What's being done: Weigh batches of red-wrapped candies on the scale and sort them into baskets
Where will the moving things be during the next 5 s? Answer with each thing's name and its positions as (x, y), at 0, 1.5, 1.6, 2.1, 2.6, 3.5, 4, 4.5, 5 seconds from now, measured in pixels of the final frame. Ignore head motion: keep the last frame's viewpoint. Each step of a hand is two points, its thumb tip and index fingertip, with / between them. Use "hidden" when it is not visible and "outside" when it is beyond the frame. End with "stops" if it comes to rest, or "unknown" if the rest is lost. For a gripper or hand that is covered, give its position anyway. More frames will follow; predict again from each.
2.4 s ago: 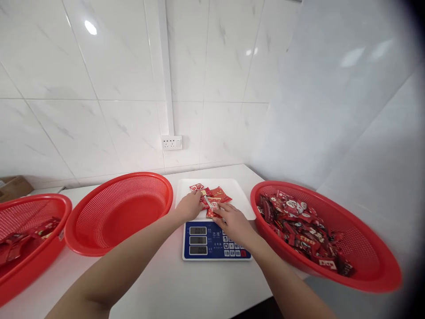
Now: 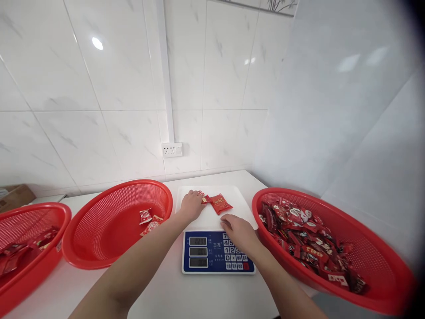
small dark red candy with gold print: (205, 199) (134, 227) stops
red and white candy packet: (199, 193) (201, 192) (202, 193) (218, 197) (207, 197) (201, 201) hidden hidden hidden
large red packet with gold print: (220, 204) (220, 204) (220, 204) (225, 207) (218, 206) (208, 215) (183, 203) (152, 210) (127, 216)
left hand: (207, 204)/(204, 199) (203, 199)/(202, 193) (205, 197)/(203, 192) (220, 196)/(217, 193) (220, 202)/(213, 199) (210, 210)/(207, 208) (180, 197)/(179, 199) (138, 213)/(132, 203) (213, 235)/(210, 212)
right hand: (224, 222)/(221, 222) (225, 221)/(222, 222) (225, 221)/(222, 222) (226, 220)/(222, 222) (222, 211)/(219, 209) (219, 205)/(219, 213) (219, 210)/(214, 208) (222, 218)/(219, 214) (278, 231)/(272, 218)

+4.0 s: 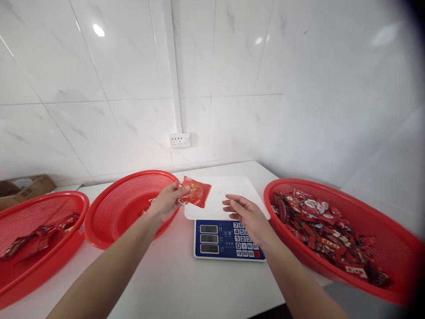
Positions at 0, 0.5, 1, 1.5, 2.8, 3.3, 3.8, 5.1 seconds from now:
large red packet with gold print: (195, 191) (160, 198) (135, 204) stops
left hand: (191, 186)/(190, 188) (150, 201)/(143, 192) (225, 222)/(221, 201) (243, 223)/(238, 208) (225, 220)/(224, 209) (221, 219)/(222, 209) (218, 218)/(219, 208) (208, 212)/(210, 201)
right hand: (231, 199)/(225, 197) (235, 207)/(230, 203) (292, 220)/(285, 208) (306, 242)/(293, 229) (300, 241)/(288, 222) (317, 215)/(317, 215) (326, 210)/(328, 210) (234, 196)/(227, 183)

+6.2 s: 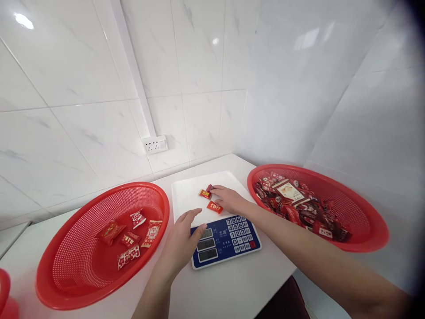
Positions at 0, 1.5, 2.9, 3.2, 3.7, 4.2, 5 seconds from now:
small bright red candy: (214, 207) (215, 194) stops
small red candy with pale label: hidden hidden hidden (210, 195) (227, 196) stops
red nougat packet with white circle: hidden hidden (203, 206) (209, 206) (193, 196) (217, 194) (213, 201)
red packet with cream-gold label: hidden hidden (210, 221) (209, 221) (194, 213) (195, 211) (182, 208)
small red candy with yellow lettering: hidden hidden hidden hidden hidden (184, 213) (169, 211)
left hand: (203, 222)/(203, 210) (210, 222)/(204, 210) (200, 208)/(203, 200) (201, 212)/(198, 206) (184, 207)/(180, 202) (195, 209)/(190, 204) (180, 206)/(174, 199)
right hand: (216, 200)/(208, 191) (302, 201)/(303, 187) (203, 205)/(196, 198) (213, 193)/(209, 188) (227, 190)/(225, 181) (218, 195)/(217, 192) (218, 211)/(212, 204)

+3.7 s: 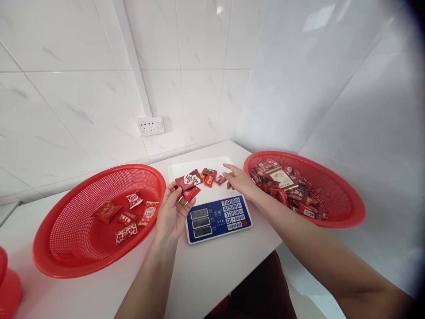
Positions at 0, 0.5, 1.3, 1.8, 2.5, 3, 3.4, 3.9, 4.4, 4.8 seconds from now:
red nougat packet with white circle: (190, 179) (213, 177) (209, 184) stops
red packet with cream-gold label: (191, 192) (193, 191) (180, 187) (211, 219) (235, 254) (232, 219) (222, 186) (220, 178) (222, 177) (222, 181)
small red candy with yellow lettering: hidden (181, 192) (167, 190) (192, 220) (214, 270) (206, 261) (198, 263) (196, 264) (209, 259) (207, 263)
left hand: (181, 187)/(178, 183) (192, 189)/(187, 185) (178, 185)/(172, 179) (209, 225)/(201, 207) (232, 264)/(229, 271) (219, 250)/(220, 262) (212, 253)/(212, 259) (210, 255)/(210, 260) (214, 256)/(216, 260) (213, 258)/(213, 262)
right hand: (223, 173)/(222, 165) (216, 177)/(214, 174) (214, 192)/(209, 186) (247, 259)/(236, 248) (234, 262)/(227, 248) (236, 223)/(230, 215) (228, 192)/(222, 187) (225, 188)/(221, 184) (227, 198)/(220, 191) (219, 189)/(217, 179)

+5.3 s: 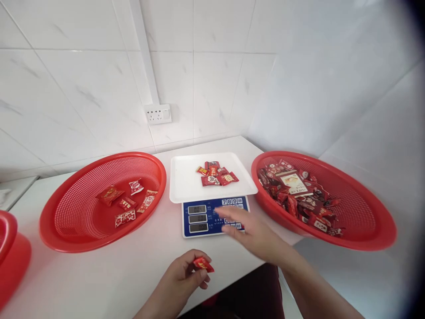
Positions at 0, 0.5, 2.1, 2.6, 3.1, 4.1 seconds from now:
small red candy with yellow lettering: (203, 264) (223, 280) hidden hidden hidden hidden
red nougat packet with white circle: hidden hidden hidden hidden (271, 199) (221, 272)
left hand: (211, 267)/(211, 265) (222, 284)/(218, 264) unknown
right hand: (222, 226)/(213, 210) (221, 269)/(219, 276) (299, 177)/(289, 178) (260, 183)/(259, 175) (271, 204)/(259, 185) (222, 273)/(236, 291)

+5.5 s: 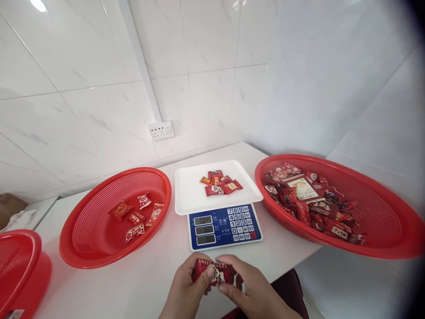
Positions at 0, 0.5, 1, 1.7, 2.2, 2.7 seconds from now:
red nougat packet with white circle: (215, 273) (216, 266) (211, 257) (221, 179) (220, 273) (228, 275)
left hand: (214, 266)/(213, 267) (211, 255)/(213, 250) (204, 251)/(201, 243) (170, 249)/(170, 240) (215, 269)/(217, 276) (227, 275)/(226, 285)
right hand: (217, 287)/(213, 271) (219, 281)/(212, 255) (217, 269)/(209, 247) (218, 183)/(220, 174) (222, 281)/(218, 261) (227, 279)/(228, 286)

